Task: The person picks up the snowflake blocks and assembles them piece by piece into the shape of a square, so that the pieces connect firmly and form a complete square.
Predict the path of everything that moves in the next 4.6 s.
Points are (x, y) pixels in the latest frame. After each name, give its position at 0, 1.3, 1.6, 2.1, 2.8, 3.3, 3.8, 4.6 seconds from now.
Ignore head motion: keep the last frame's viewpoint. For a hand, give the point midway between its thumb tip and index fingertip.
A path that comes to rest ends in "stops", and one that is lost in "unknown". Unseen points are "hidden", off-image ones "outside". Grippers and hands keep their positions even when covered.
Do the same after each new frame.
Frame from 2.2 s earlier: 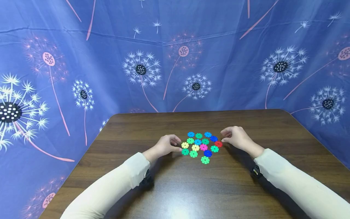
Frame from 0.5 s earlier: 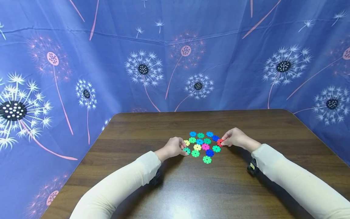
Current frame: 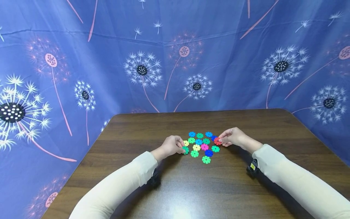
green snowflake block: (185, 150) (188, 140) (190, 141) (192, 140) (192, 140) (191, 140) (190, 140) (188, 138)
red snowflake block: (218, 141) (206, 141) (203, 142) (199, 141) (198, 142) (197, 142) (195, 142) (193, 139)
left hand: (187, 151) (192, 141) (194, 141) (196, 141) (196, 142) (195, 142) (193, 142) (192, 139)
right hand: (223, 141) (211, 142) (208, 142) (205, 142) (202, 143) (203, 143) (210, 137) (216, 132)

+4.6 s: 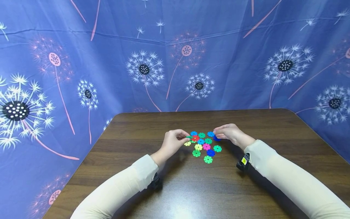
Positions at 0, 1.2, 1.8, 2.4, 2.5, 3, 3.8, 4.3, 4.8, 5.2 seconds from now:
dark blue snowflake block: (217, 139) (217, 137) (217, 136) (213, 134) (211, 133) (206, 136) (201, 137) stops
right hand: (218, 132) (221, 138) (221, 137) (218, 134) (216, 134) (210, 136) (205, 138) stops

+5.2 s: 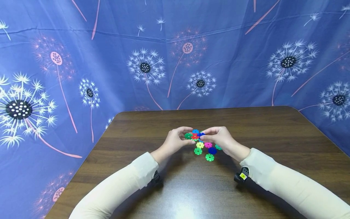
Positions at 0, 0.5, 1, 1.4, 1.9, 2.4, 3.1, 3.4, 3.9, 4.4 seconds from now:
green snowflake block: (218, 147) (218, 147) (218, 147) (218, 147) (218, 147) (218, 147) (219, 146) (219, 144) (217, 142) (212, 140)
right hand: (205, 137) (204, 138) (204, 138) (210, 137) (218, 139) (220, 145) (221, 147) (221, 146) (220, 141) (215, 139)

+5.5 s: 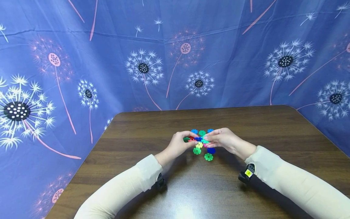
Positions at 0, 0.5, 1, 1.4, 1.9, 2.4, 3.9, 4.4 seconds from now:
red snowflake block: (192, 139) (192, 140) (190, 140) (188, 140) (187, 139) stops
dark blue snowflake block: (199, 139) (198, 140) (196, 141) (194, 140) (192, 141) (190, 139) stops
green snowflake block: (205, 140) (203, 141) (202, 141) (200, 141) (199, 142) (196, 139) stops
right hand: (208, 139) (206, 141) (204, 140) (203, 141) (202, 142) (214, 131) (215, 131) (218, 130)

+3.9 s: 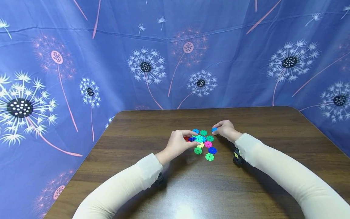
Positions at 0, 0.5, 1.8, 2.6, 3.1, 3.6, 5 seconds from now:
red snowflake block: (186, 138) (186, 138) (188, 139) (188, 140) (187, 140) hidden (187, 148)
light blue snowflake block: (214, 130) (216, 130) (208, 137) (206, 138) (204, 137) (201, 136) (194, 132)
right hand: (217, 131) (220, 130) (210, 137) (209, 139) (207, 138) (205, 138) (213, 135)

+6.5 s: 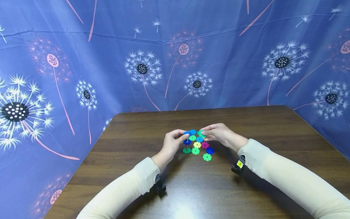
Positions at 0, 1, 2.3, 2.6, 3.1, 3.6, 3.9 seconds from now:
green snowflake block: (201, 134) (193, 136) stops
right hand: (205, 133) (196, 134) (211, 146) (211, 149) stops

